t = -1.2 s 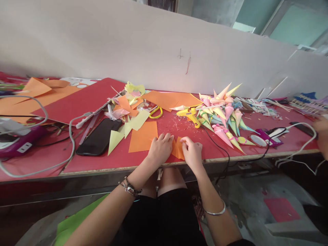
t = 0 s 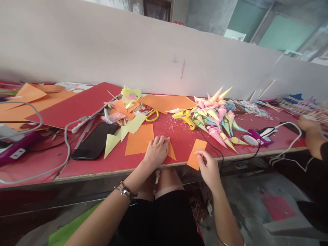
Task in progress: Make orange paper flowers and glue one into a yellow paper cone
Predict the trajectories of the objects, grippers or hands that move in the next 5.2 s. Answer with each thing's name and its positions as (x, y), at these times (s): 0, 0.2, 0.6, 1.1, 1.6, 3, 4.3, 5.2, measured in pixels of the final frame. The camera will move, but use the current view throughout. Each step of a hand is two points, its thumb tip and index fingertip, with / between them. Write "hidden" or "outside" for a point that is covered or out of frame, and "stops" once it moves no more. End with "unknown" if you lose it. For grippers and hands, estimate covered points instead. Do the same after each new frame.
folded orange paper: (170, 150) (170, 149) (162, 145) (164, 141) (168, 159) (162, 154) stops
orange paper strip: (197, 154) (193, 149) (120, 106) stops
left hand: (167, 145)/(168, 138) (170, 146)/(170, 138) (151, 125)/(149, 133) (146, 128)/(146, 112) (158, 168)/(168, 160) (153, 157)/(147, 164) (151, 161)/(159, 154) (149, 163)/(163, 153)
right hand: (199, 155)/(195, 155) (196, 151)/(193, 147) (171, 147)/(180, 132) (173, 150)/(169, 143) (176, 151)/(169, 155) (173, 151)/(177, 157) (175, 148)/(176, 154) (158, 165)/(152, 160)

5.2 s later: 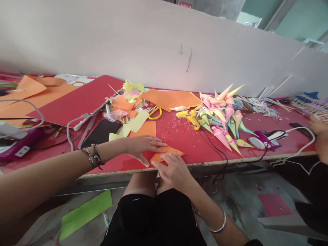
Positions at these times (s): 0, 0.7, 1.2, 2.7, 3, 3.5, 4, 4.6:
folded orange paper: (167, 154) (166, 156) (166, 153) (162, 150) (162, 144) (162, 139) (164, 142) (163, 144)
left hand: (152, 164)/(167, 154) (151, 167)/(167, 154) (149, 166)/(166, 141) (155, 151)/(152, 148) (155, 147)/(152, 141) (162, 145)/(161, 152) (162, 149)/(162, 153) (163, 151)/(160, 158)
right hand: (161, 166)/(155, 161) (183, 165)/(179, 159) (178, 157)/(178, 145) (173, 153)/(174, 154) (173, 146)/(176, 143) (169, 146)/(169, 143) (166, 150)/(165, 151) (165, 151)/(165, 153)

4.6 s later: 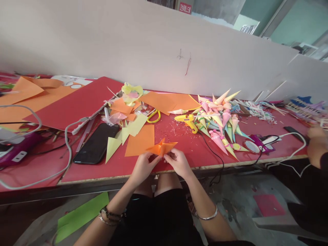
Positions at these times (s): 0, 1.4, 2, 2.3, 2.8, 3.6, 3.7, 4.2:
folded orange paper: (162, 148) (159, 157) (159, 155) (161, 152) (165, 157) (165, 156) (165, 156) (164, 159)
left hand: (161, 156)/(158, 162) (162, 155)/(157, 168) (162, 153)/(154, 169) (163, 157)/(159, 168) (165, 162)/(155, 173) (161, 155)/(152, 168) (161, 156)/(152, 169) (159, 157)/(153, 163)
right hand: (164, 155)/(163, 157) (167, 151)/(168, 151) (168, 151)/(168, 152) (170, 148)/(171, 151) (165, 159)/(166, 158) (171, 167)/(165, 156) (171, 167)/(166, 159) (166, 169)/(164, 160)

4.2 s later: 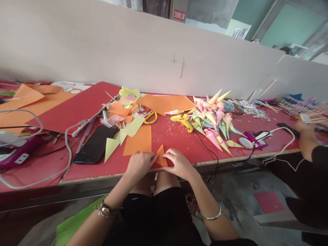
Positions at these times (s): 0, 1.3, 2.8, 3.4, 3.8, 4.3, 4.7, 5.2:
left hand: (156, 155)/(151, 162) (155, 157)/(149, 162) (155, 165)/(164, 155) (156, 165)/(157, 163) (157, 159)/(155, 162) (156, 159)/(153, 163) (157, 157)/(153, 161) (154, 156)/(152, 159)
right hand: (163, 167)/(161, 158) (162, 156)/(165, 160) (160, 167)/(156, 164) (161, 163)/(158, 166) (161, 156)/(161, 161) (162, 155)/(164, 159) (163, 155)/(164, 159) (165, 154)/(166, 159)

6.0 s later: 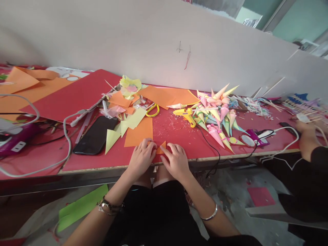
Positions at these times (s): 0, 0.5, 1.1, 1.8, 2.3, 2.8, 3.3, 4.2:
folded orange paper: (161, 148) (161, 148) (156, 140) (163, 135) (163, 136) (157, 124) stops
orange paper square: (139, 132) (139, 132) (139, 133) (143, 147) (128, 132) (127, 116) (172, 147) (167, 139)
left hand: (153, 149)/(155, 149) (152, 151)/(156, 148) (149, 154)/(145, 139) (137, 162)/(142, 157) (110, 136)/(113, 132) (121, 137)/(127, 125) (168, 165)/(170, 156) (160, 153)/(159, 143)
right hand: (162, 156)/(159, 147) (157, 153)/(164, 139) (161, 146)/(157, 133) (161, 137)/(157, 129) (165, 139)/(162, 136) (166, 135)/(165, 121) (180, 154)/(171, 154) (170, 139)/(171, 143)

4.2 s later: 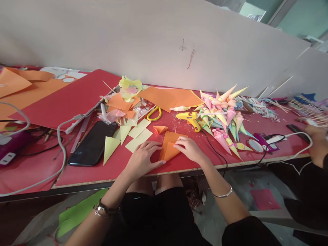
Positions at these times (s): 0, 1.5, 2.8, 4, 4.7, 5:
orange paper square: (171, 146) (169, 146) (168, 147) (173, 147) (172, 162) (170, 160)
left hand: (164, 161)/(162, 150) (163, 159)/(163, 147) (160, 165)/(169, 144) (159, 165)/(169, 147) (169, 172)/(171, 168) (162, 171)/(170, 167)
right hand: (174, 145)/(175, 150) (171, 141)/(175, 145) (171, 141)/(171, 141) (186, 155)/(182, 142) (182, 171)/(173, 160) (179, 171)/(171, 164)

